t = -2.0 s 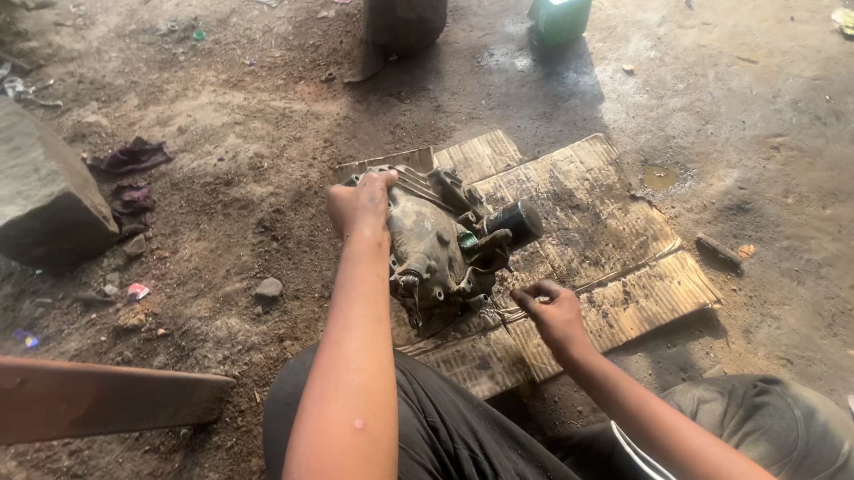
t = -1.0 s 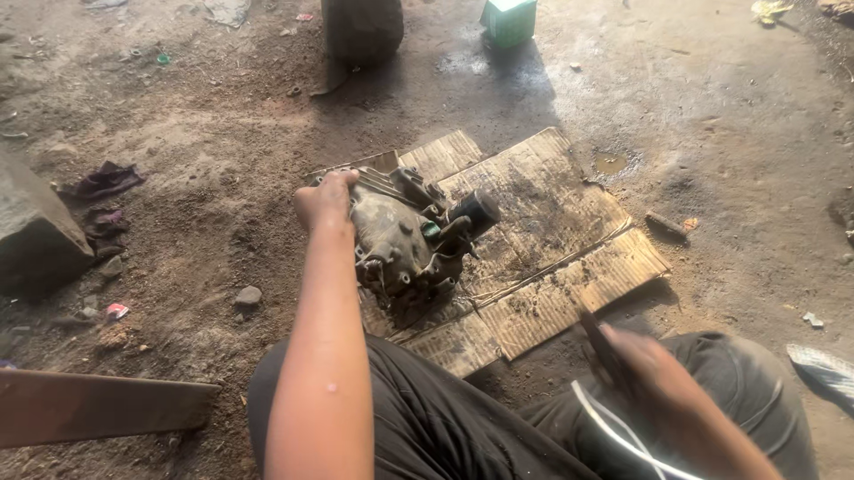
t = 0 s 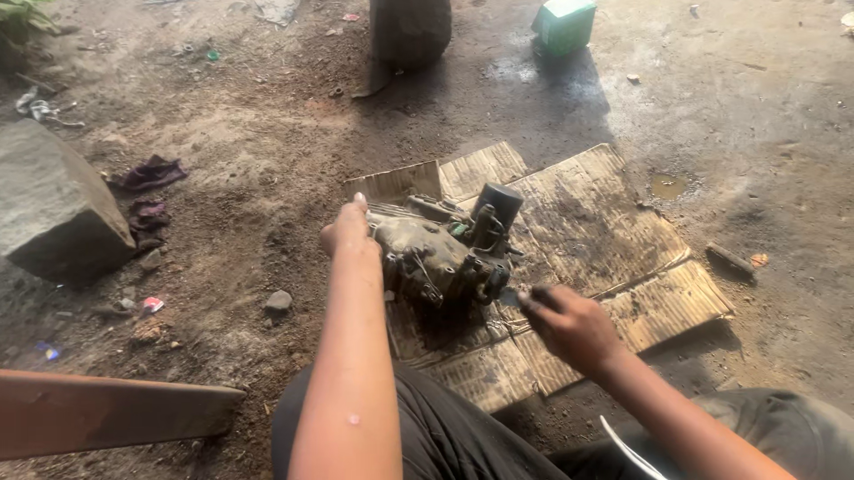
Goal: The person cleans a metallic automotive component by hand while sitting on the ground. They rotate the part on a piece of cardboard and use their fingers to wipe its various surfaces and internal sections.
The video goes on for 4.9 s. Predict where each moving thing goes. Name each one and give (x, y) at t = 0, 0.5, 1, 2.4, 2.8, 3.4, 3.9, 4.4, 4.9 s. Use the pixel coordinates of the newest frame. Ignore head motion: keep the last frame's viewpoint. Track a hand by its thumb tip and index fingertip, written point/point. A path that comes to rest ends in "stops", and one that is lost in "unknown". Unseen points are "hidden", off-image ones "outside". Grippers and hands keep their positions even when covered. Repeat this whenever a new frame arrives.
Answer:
small flat metal scraper blade: (520, 300) (515, 296) (513, 292) (520, 299) (518, 297) (561, 296) (566, 278) (536, 278) (528, 292)
left hand: (362, 198)/(362, 209) (360, 206)/(362, 216) (361, 207)/(363, 215) (367, 202)/(368, 208) (365, 197)/(364, 214) (359, 206)/(361, 215) (350, 204)/(364, 212) (382, 202)/(383, 204) (393, 189)/(381, 201)
right hand: (524, 307)/(519, 300) (522, 303)/(515, 295) (529, 302)/(520, 298) (521, 306)/(512, 301) (520, 308)/(508, 300) (547, 305)/(549, 287) (560, 295)/(562, 273) (549, 286)/(542, 282) (525, 299)/(521, 294)

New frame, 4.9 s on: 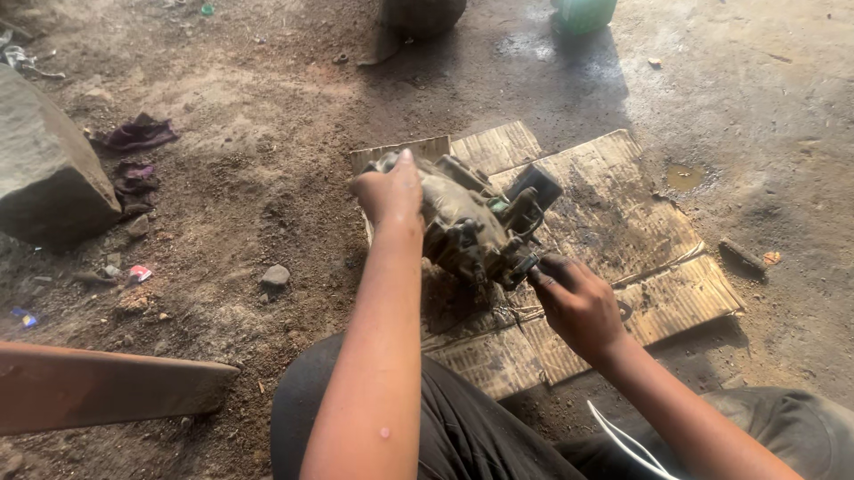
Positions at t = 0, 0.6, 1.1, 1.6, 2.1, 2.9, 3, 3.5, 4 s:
grimy metal engine housing with black filter: (464, 224) (473, 215) (473, 218) (482, 215) (484, 217) (482, 216) (478, 216) stops
left hand: (406, 159)/(392, 171) (419, 145)/(397, 152) (423, 148)/(402, 155) (457, 145)/(436, 154) (457, 145)/(426, 155) (448, 145)/(432, 155) (448, 146)/(439, 154) (443, 143)/(409, 155) (444, 143)/(435, 155)
right hand: (534, 280)/(530, 274) (548, 282)/(547, 271) (537, 280)/(536, 269) (531, 287)/(530, 280) (533, 286)/(525, 282) (540, 286)/(535, 286) (536, 286)/(535, 292) (536, 286)/(532, 289) (531, 280)/(527, 279)

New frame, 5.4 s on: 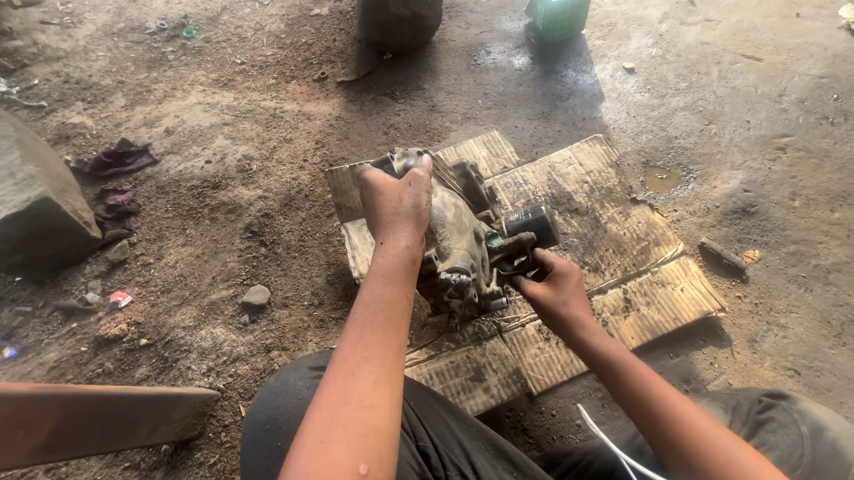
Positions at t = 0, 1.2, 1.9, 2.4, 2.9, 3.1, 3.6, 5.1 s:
grimy metal engine housing with black filter: (459, 233) (463, 239) (462, 238) (469, 245) (469, 242) (467, 242) (482, 247) (485, 242)
small flat metal scraper blade: (519, 273) (527, 284) (527, 283) (531, 283) (541, 278) (535, 284) (545, 275) (522, 294)
left hand: (426, 161)/(403, 168) (429, 171)/(422, 180) (431, 169)/(403, 175) (440, 176)/(409, 177) (419, 176)/(400, 184) (419, 174)/(401, 182) (434, 179)/(412, 193) (470, 167)/(448, 168)
right hand: (511, 276)/(509, 266) (523, 296)/(518, 287) (525, 286)/(528, 291) (524, 297)/(526, 295) (533, 280)/(530, 271) (538, 291)/(531, 285) (541, 274)/(531, 273) (517, 305)/(518, 299)

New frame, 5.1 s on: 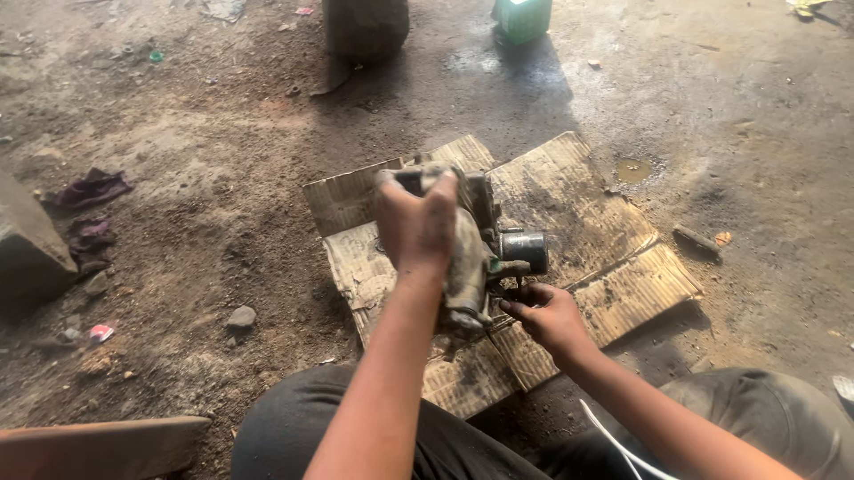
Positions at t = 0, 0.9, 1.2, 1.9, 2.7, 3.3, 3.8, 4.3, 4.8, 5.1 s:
grimy metal engine housing with black filter: (463, 251) (457, 251) (456, 250) (465, 253) (439, 250) (440, 247) (451, 251) (434, 240) (453, 225) (464, 224)
small flat metal scraper blade: (508, 296) (548, 275) (531, 307) (514, 285) (503, 289) (506, 291) (513, 285) (581, 268) (532, 268) (543, 254)
left hand: (441, 177)/(420, 179) (433, 173)/(420, 190) (427, 168)/(418, 189) (426, 176)/(405, 184) (387, 187)/(378, 196) (388, 180)/(381, 191) (410, 172)/(407, 184) (371, 170)/(376, 183) (363, 173)/(381, 188) (375, 155)/(380, 170)
right hand: (504, 307)/(505, 301) (551, 288)/(551, 287) (520, 314)/(522, 304) (513, 287)/(508, 281) (507, 295)/(499, 282) (507, 296)/(505, 283) (511, 287)/(506, 284) (570, 265)/(575, 260) (520, 280)/(531, 270) (541, 271)/(546, 258)

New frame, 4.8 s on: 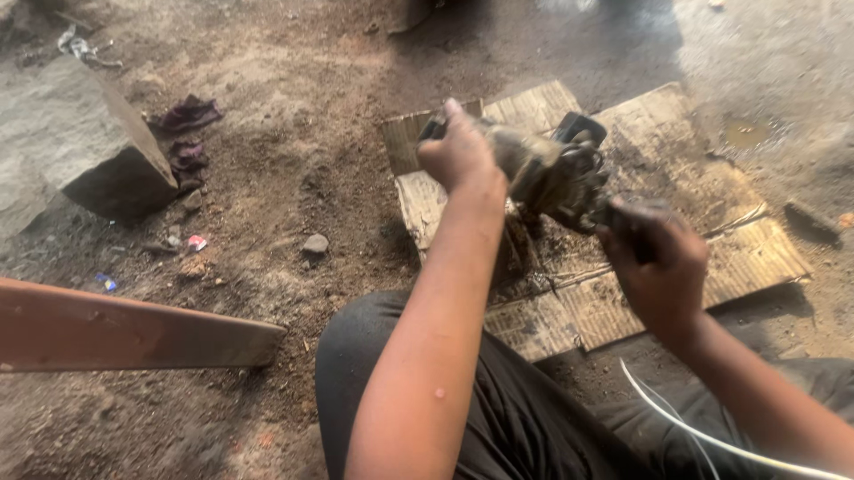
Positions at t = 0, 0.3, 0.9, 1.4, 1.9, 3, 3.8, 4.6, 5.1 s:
grimy metal engine housing with black filter: (534, 167) (546, 166) (555, 176) (567, 180) (563, 178) (513, 156) (518, 159) (576, 176) (591, 170)
left hand: (451, 105)/(465, 124) (466, 86)/(467, 104) (521, 79)/(513, 98) (551, 77)/(539, 96) (528, 82)/(526, 101) (440, 82)/(453, 100) (454, 81)/(465, 96) (562, 98)/(563, 99) (565, 103)/(573, 109)
right hand: (599, 227)/(613, 218) (621, 222)/(627, 211) (611, 231)/(606, 220) (593, 243)/(590, 245) (588, 236)/(593, 234) (612, 216)/(617, 212) (611, 212)/(614, 205) (599, 227)/(597, 220) (593, 227)/(593, 224)

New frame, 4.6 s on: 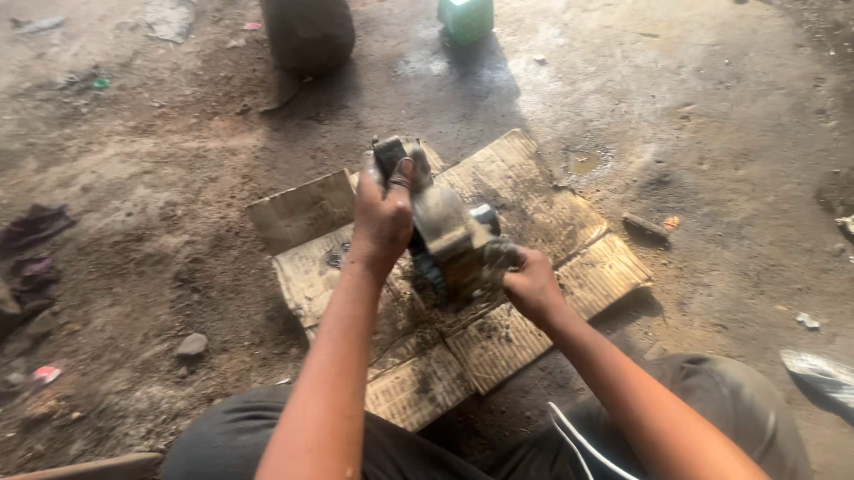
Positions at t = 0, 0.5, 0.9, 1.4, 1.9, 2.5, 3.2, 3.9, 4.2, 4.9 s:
grimy metal engine housing with black filter: (442, 229) (449, 226) (444, 235) (431, 250) (439, 279) (430, 306) stops
small flat metal scraper blade: hidden hidden hidden hidden (523, 257) (481, 289) (512, 301) (505, 299) (503, 307) (504, 297)
left hand: (409, 159)/(414, 158) (409, 166)/(419, 170) (401, 171)/(412, 175) (374, 206)/(381, 198) (424, 247)/(353, 239) (428, 273)/(404, 280) (427, 273)/(393, 276) (427, 269)/(387, 268) stops
right hand: (487, 266)/(485, 259) (479, 268)/(480, 264) (487, 274)/(478, 267) (555, 256)/(575, 246) (531, 273)/(535, 250) (489, 301)/(488, 301) (515, 319)/(516, 306) (516, 311)/(524, 306) (510, 319)/(516, 305) (510, 306)/(517, 294)

